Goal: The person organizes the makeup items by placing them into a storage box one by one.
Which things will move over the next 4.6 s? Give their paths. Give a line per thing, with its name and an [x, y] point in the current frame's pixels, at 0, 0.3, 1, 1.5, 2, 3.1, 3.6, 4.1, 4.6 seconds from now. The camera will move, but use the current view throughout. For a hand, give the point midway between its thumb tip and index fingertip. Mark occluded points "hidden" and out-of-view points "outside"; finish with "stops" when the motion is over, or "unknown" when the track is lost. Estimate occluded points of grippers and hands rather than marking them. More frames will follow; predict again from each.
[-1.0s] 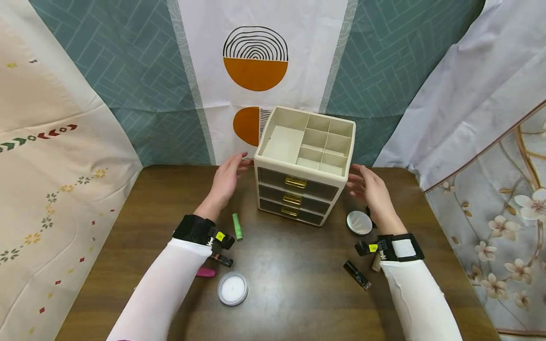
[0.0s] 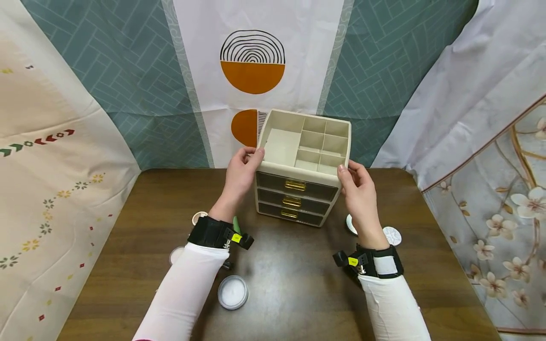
clear drawer with gold handle: [296, 186] [297, 184] [296, 181] [297, 181] [296, 181] [297, 186] [296, 191] [298, 196] [298, 201]
left hand: [259, 152] [253, 160] [256, 158] [256, 157] [254, 159] stops
right hand: [339, 164] [338, 161] [336, 156] [304, 189] [293, 182] [293, 192] [293, 203] [294, 215] [294, 225]

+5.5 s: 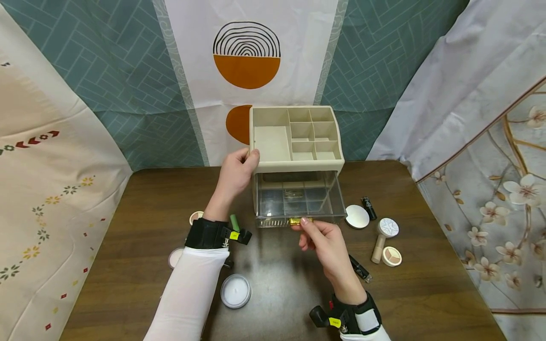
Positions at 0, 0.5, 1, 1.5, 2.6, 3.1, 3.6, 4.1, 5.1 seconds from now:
right hand: [296, 226] [296, 227] [297, 229] [304, 236] [351, 259] [351, 264] [350, 264] [351, 261] [353, 251]

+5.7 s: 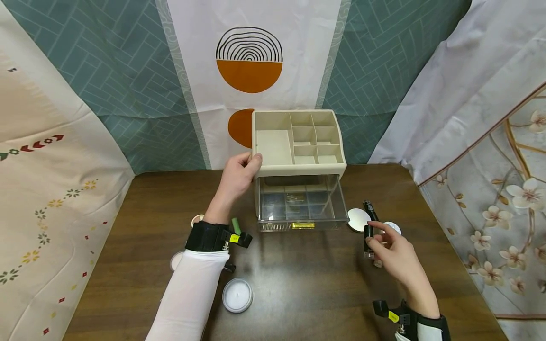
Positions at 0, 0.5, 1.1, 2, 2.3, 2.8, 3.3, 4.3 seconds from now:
black lipstick with clear base: [369, 241] [376, 228] [381, 213] [346, 194] [332, 194] [309, 198] [294, 197] [271, 202]
right hand: [366, 233] [374, 216] [379, 201] [341, 182] [327, 183] [304, 189] [288, 188] [264, 196]

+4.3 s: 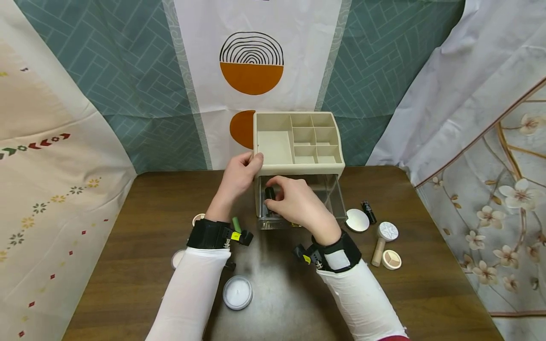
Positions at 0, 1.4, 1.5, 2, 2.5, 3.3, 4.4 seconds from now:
right hand: [264, 194] [261, 192] [262, 190] [305, 179] [360, 192] [368, 207] [369, 208]

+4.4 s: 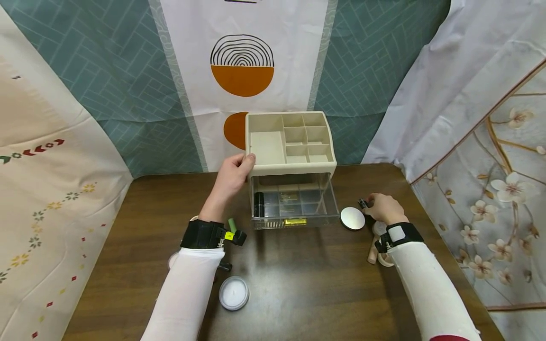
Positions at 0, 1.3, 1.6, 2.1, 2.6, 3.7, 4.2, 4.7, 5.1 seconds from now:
black cosmetic tube with white lettering: [366, 209] [368, 208] [369, 206] [370, 208] [366, 211] [358, 200] [346, 198] [325, 198] [311, 195]
right hand: [364, 206] [366, 203] [366, 197] [366, 199] [361, 203] [352, 190] [338, 188] [317, 188] [303, 187]

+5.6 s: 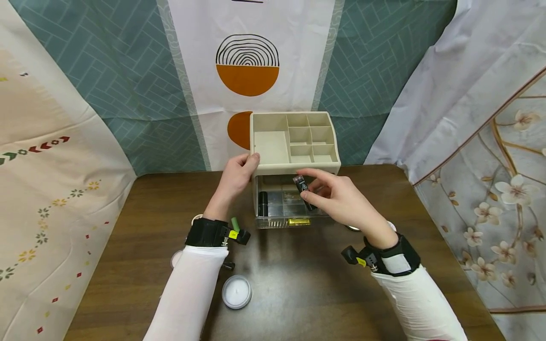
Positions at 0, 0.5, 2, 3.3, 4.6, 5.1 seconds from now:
black cosmetic tube with white lettering: [305, 193] [292, 198] [275, 203] stops
right hand: [296, 185] [282, 194] [266, 201] [268, 194] [343, 189] [362, 202]

